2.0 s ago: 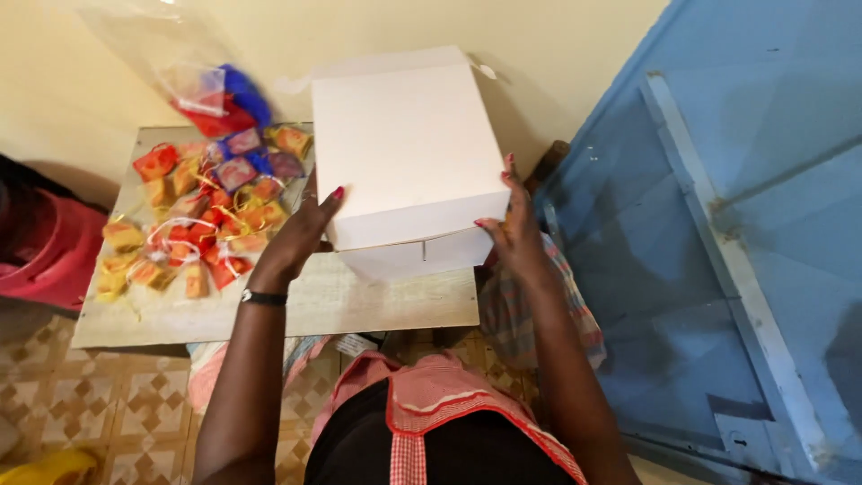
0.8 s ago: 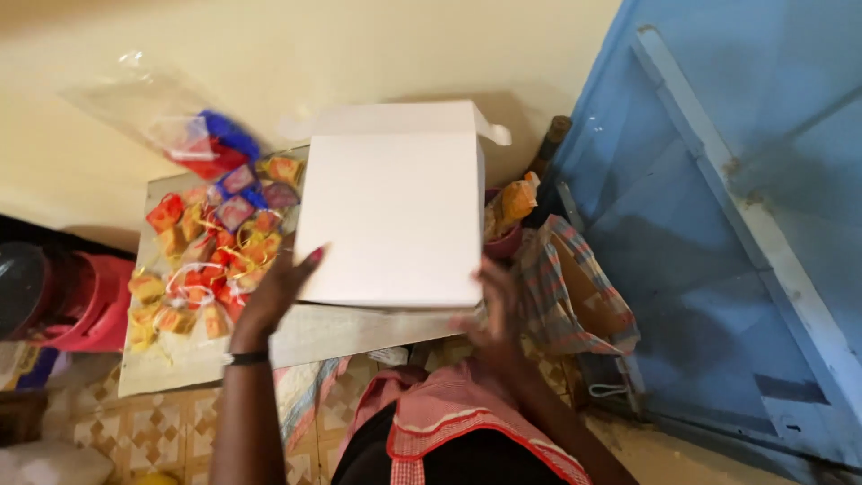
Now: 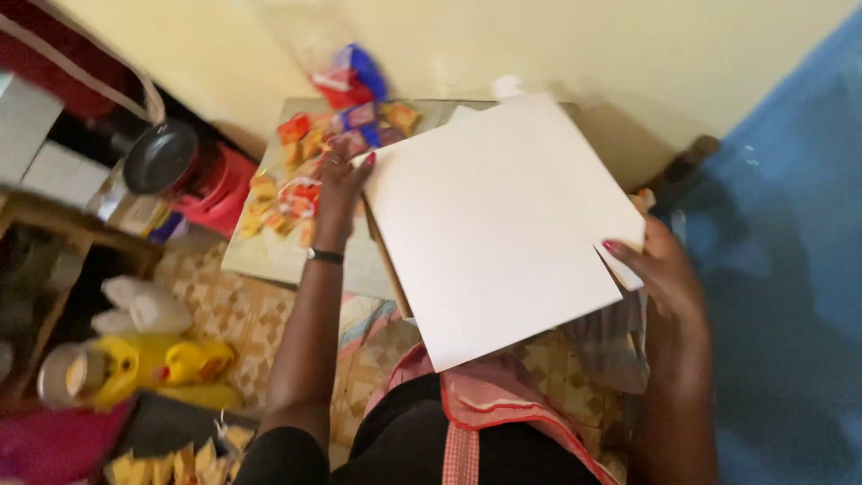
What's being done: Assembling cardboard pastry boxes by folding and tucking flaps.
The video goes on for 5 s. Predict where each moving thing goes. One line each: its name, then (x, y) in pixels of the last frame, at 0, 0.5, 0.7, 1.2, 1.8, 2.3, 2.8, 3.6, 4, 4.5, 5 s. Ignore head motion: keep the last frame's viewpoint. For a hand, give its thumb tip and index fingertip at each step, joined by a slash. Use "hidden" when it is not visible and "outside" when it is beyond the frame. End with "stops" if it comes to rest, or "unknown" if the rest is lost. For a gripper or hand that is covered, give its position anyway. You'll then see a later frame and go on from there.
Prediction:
white cardboard pastry box: (496, 232) (473, 238) (469, 234) (406, 240) (369, 230) (400, 222) (446, 235) (451, 238) (424, 221) (358, 198) (372, 182)
left hand: (374, 162)/(360, 139) (401, 190)/(358, 150) (407, 189)/(364, 154) (368, 269)/(362, 220) (368, 201)/(367, 178) (381, 166)/(387, 144) (420, 155)/(426, 134) (422, 123)/(440, 148) (406, 129)/(436, 133) (367, 175)/(380, 153) (333, 172)/(362, 151)
right hand: (607, 244)/(609, 216) (651, 258)/(644, 264) (528, 185)/(528, 165) (380, 149)/(397, 139) (346, 119)/(372, 123) (382, 134)/(401, 119) (411, 136)/(437, 114) (408, 120)/(435, 127) (420, 93)/(434, 83) (394, 132)/(404, 132) (401, 186)/(420, 200)

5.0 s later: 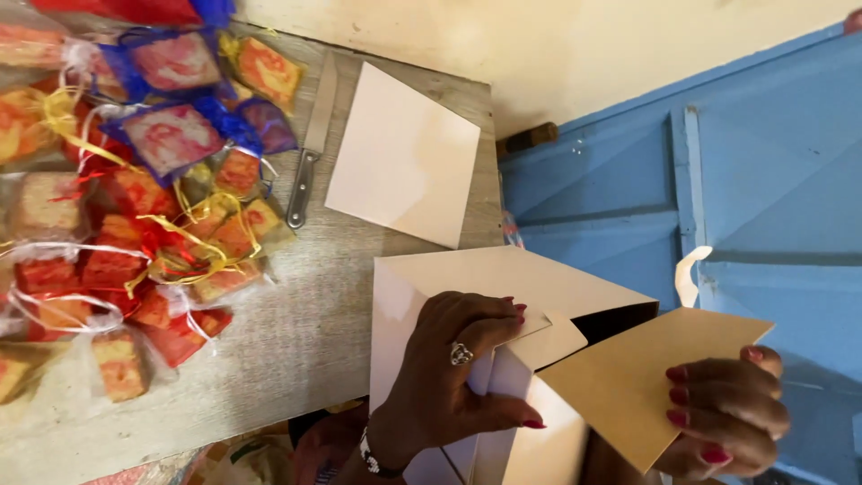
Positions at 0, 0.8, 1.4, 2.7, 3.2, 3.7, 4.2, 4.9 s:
white cardboard pastry box: (539, 377) (565, 391) (556, 393) (523, 396) (544, 395) (573, 412) (564, 432) (546, 427)
left hand: (543, 428)/(521, 327) (551, 324)/(556, 311) (539, 316)/(558, 319) (506, 322)/(448, 238) (505, 308)/(504, 285) (513, 254)/(510, 244) (554, 380)/(474, 317) (542, 272)/(514, 251)
right hand: (723, 449)/(680, 422) (713, 484)/(654, 453) (686, 398)/(651, 369) (495, 266)/(488, 268) (512, 251)/(511, 244) (542, 275)/(526, 249) (575, 278)/(537, 256) (676, 376)/(616, 294)

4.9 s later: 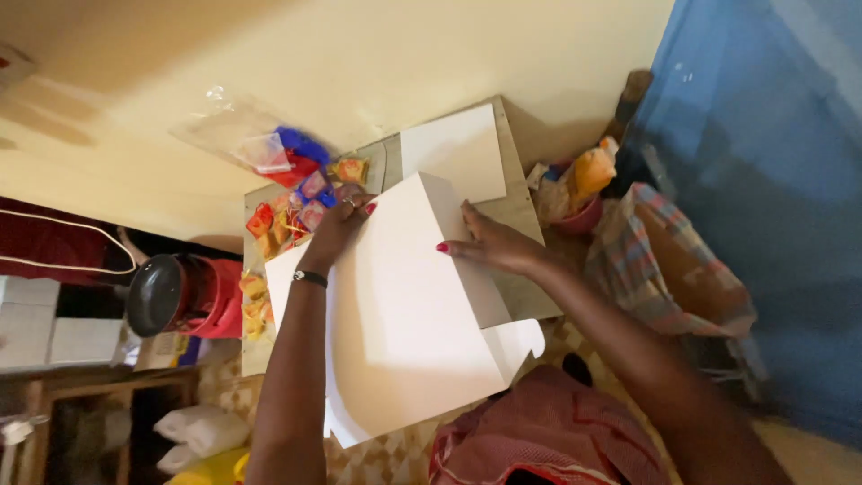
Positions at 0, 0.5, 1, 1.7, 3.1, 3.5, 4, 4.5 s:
white cardboard pastry box: (397, 307) (419, 283) (432, 274) (436, 274) (415, 274) (421, 271) (419, 286) (422, 284)
left hand: (374, 204)/(377, 199) (447, 175)/(439, 178) (398, 178)/(402, 197) (424, 154)/(425, 184) (410, 140)/(417, 171) (393, 132)/(402, 166) (388, 146)/(393, 170) (417, 155)/(408, 180)
right hand: (436, 241)/(462, 203) (475, 256)/(473, 226) (513, 271)/(483, 253) (447, 230)/(457, 201) (442, 211)/(450, 193) (434, 211)/(439, 196) (443, 221)/(439, 208) (483, 203)/(463, 203)

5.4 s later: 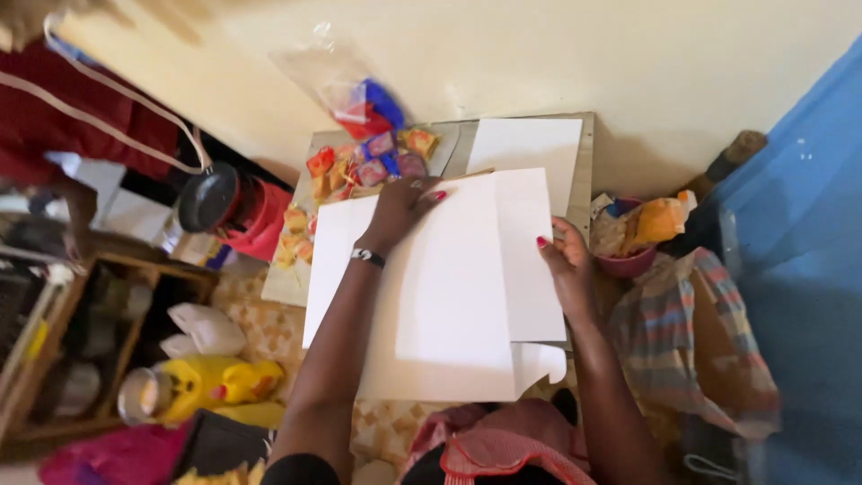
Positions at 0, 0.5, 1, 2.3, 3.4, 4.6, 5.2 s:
white cardboard pastry box: (442, 283) (443, 284) (427, 288) (421, 271) (428, 294) (441, 286) (434, 290)
left hand: (440, 195)/(441, 181) (446, 194)/(443, 180) (337, 193)/(324, 210) (327, 180)/(333, 148) (480, 195)/(462, 204) (506, 207)/(494, 186) (505, 188)/(489, 192)
right hand: (542, 240)/(547, 220) (535, 223)/(540, 218) (522, 224)/(535, 210) (513, 198)/(534, 160) (500, 250)/(516, 224) (532, 202)/(531, 198) (519, 218)/(507, 211)

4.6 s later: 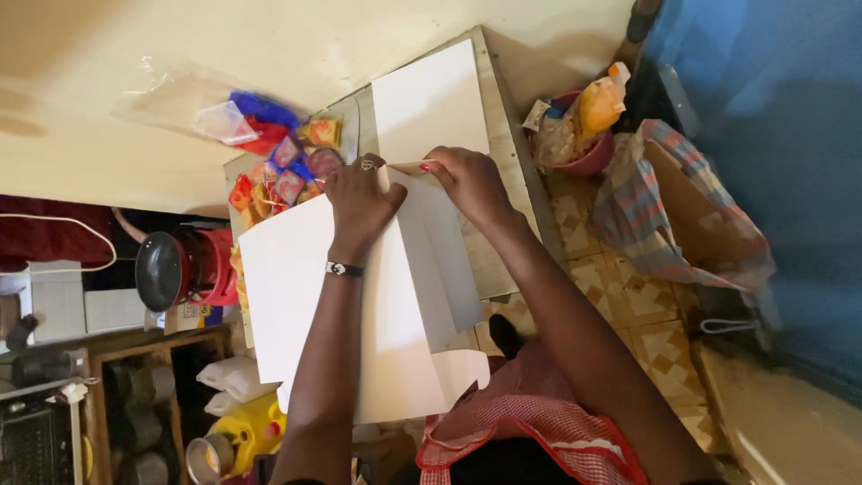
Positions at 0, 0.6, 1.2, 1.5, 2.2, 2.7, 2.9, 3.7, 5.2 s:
white cardboard pastry box: (370, 294) (365, 301) (364, 304) (363, 305) (373, 308) (370, 304) (375, 295) (377, 291) (385, 282)
left hand: (400, 186)/(383, 167) (387, 169)/(380, 176) (388, 166)/(383, 168) (413, 182)/(407, 178) (415, 193)/(420, 194) (400, 206)/(409, 208) (402, 204)/(410, 207) (404, 198)/(412, 203) (407, 206)/(413, 210)
right hand: (425, 168)/(422, 165) (417, 193)/(404, 189) (417, 193)/(411, 199) (420, 210)/(418, 202) (418, 216)/(416, 221) (415, 213)/(412, 215) (418, 217)/(413, 214) (414, 217)/(416, 216) (413, 224)/(409, 219)

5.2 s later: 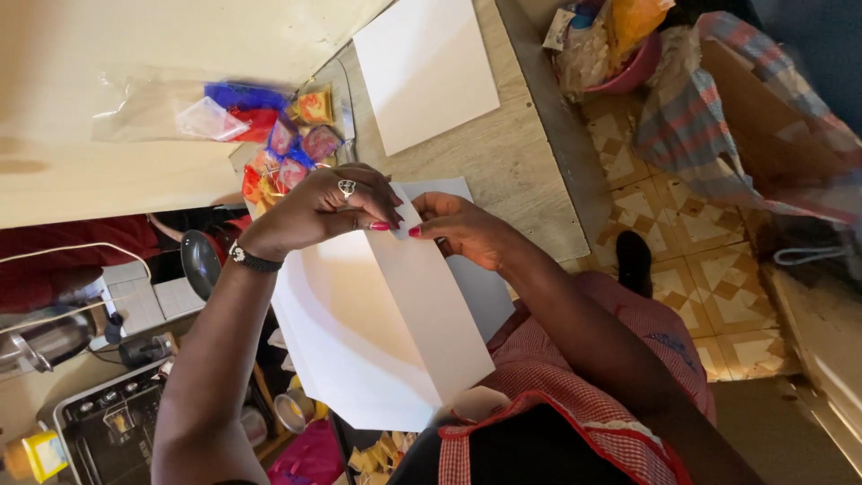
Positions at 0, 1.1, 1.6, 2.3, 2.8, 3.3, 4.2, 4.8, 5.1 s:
white cardboard pastry box: (384, 307) (391, 304) (388, 303) (382, 305) (382, 308) (378, 310) (376, 295) (359, 321) (374, 291)
left hand: (390, 225)/(399, 228) (387, 219)/(380, 216) (383, 224)/(387, 223) (380, 234)/(386, 229) (384, 222)/(391, 206) (379, 201)/(373, 159) (370, 138)/(383, 124) (301, 360)/(312, 337) (310, 351)/(326, 309)
right hand: (409, 230)/(406, 219) (407, 218)/(408, 207) (399, 224)/(403, 213) (396, 224)/(401, 217) (401, 221)/(403, 214) (401, 232)/(407, 239) (386, 224)/(418, 163) (382, 265)/(409, 196) (410, 244)/(433, 205)

